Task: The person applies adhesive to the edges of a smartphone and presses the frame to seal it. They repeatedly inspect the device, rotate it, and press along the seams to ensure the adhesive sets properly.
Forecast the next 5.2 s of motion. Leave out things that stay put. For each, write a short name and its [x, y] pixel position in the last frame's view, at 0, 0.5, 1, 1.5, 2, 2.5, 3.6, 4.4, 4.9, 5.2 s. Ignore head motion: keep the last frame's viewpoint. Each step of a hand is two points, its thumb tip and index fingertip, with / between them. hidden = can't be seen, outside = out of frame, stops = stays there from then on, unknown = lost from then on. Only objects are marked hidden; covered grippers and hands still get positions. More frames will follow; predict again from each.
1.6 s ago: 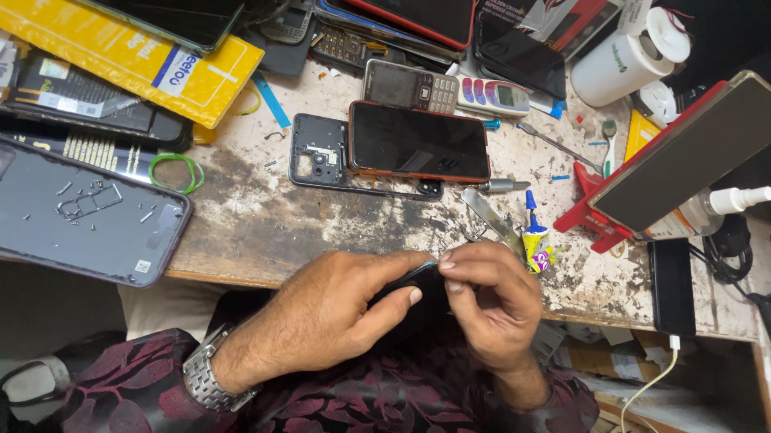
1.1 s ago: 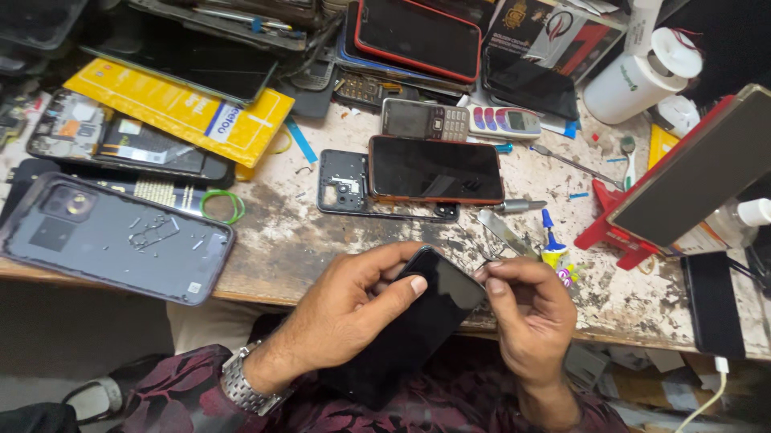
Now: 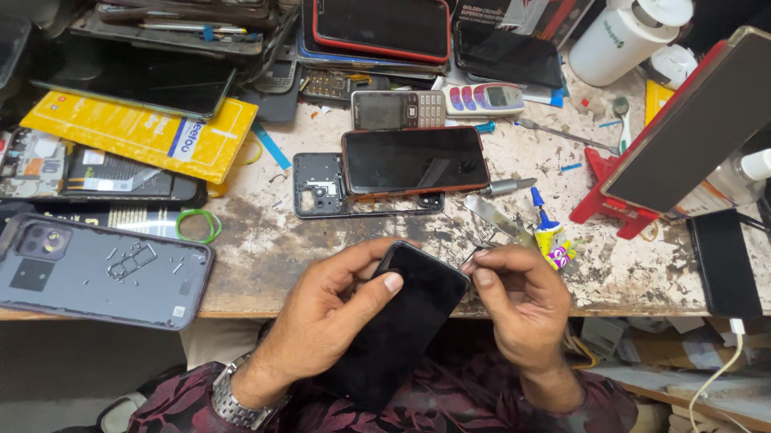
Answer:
black smartphone with blue-grey frame: [395, 325] [393, 323] [390, 318] [387, 319] [393, 325] [410, 326] [429, 326] [409, 328] [401, 294] [393, 252]
left hand: [393, 282]/[413, 253] [396, 280]/[414, 248] [388, 276]/[380, 233] [389, 279]/[385, 245] [406, 295]/[401, 226] [421, 315]/[418, 241] [429, 326]/[428, 237] [412, 307]/[411, 223] [383, 262]/[376, 206] [353, 228]/[334, 196]
right hand: [482, 274]/[485, 259] [483, 274]/[487, 260] [480, 274]/[485, 260] [479, 267]/[479, 250] [430, 273]/[428, 245] [453, 281]/[446, 268] [466, 289]/[462, 276] [454, 275]/[462, 260] [460, 287]/[478, 238] [436, 291]/[462, 225]

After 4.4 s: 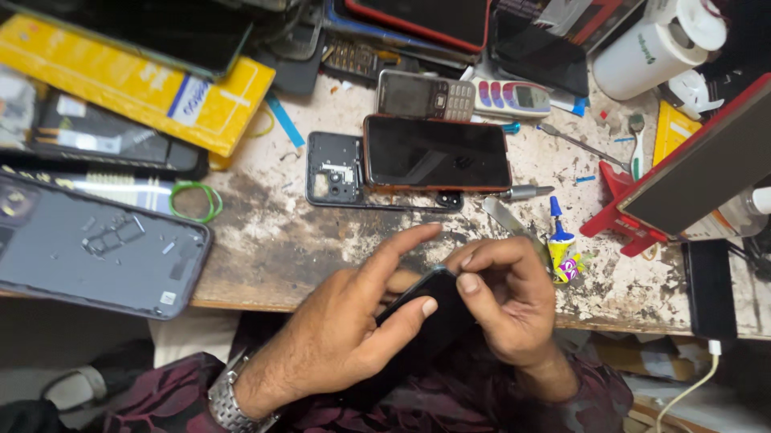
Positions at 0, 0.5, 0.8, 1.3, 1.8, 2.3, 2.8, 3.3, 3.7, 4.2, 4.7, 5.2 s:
black smartphone with blue-grey frame: [416, 331] [412, 295] [404, 249] [399, 207] [393, 220] [383, 216] [385, 218] [390, 221] [392, 222] stops
left hand: [425, 311]/[430, 222] [397, 260]/[394, 200] [368, 221]/[349, 183] [386, 236]/[374, 189] [370, 257]/[370, 195] [347, 230]/[355, 197] [343, 232]/[356, 195] [339, 229]/[357, 194] [333, 222]/[361, 192] [335, 217]/[369, 194] stops
right hand: [464, 279]/[474, 264] [466, 291]/[489, 243] [441, 292]/[475, 227] [389, 266]/[450, 177] [394, 288]/[456, 180] [428, 329]/[500, 195] [432, 315]/[502, 202] [444, 299]/[499, 209] [437, 286]/[496, 205] [437, 283]/[480, 233] stops

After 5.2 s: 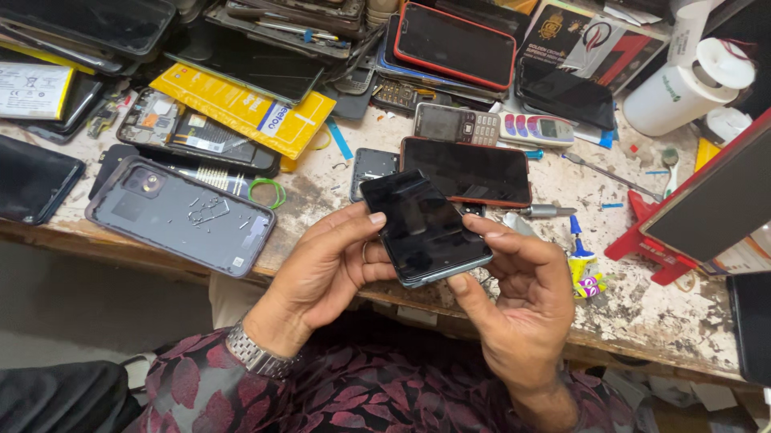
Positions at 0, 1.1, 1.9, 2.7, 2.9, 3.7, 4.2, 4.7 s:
black smartphone with blue-grey frame: [423, 226] [430, 241] [429, 244] [431, 244] [432, 245] [432, 240] [430, 239] [429, 225]
left hand: [377, 217]/[404, 204] [385, 231]/[413, 213] [388, 241]/[411, 210] [394, 240]/[415, 214] [395, 238]/[416, 214] [395, 229]/[416, 214] stops
right hand: [456, 278]/[494, 238] [468, 304]/[502, 292] [477, 312]/[489, 319] [482, 325]/[481, 323] [486, 335]/[475, 324] [494, 332]/[478, 306] [506, 326]/[495, 293] [527, 290]/[538, 258]

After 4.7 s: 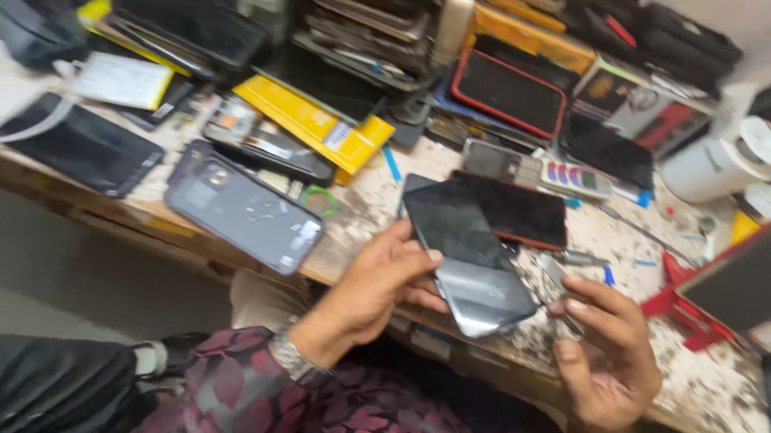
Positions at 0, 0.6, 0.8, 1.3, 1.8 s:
black smartphone with blue-grey frame: [467, 256] [303, 129] [199, 43] [56, 36] [243, 88]
left hand: [436, 253]/[450, 230] [277, 137]/[281, 126] [181, 48]/[190, 40] [9, 20]/[16, 31] [219, 90]/[210, 92]
right hand: [559, 335]/[574, 305] [538, 323]/[542, 297] [534, 322]/[537, 297] [532, 314]/[533, 292] [532, 331]/[535, 309]

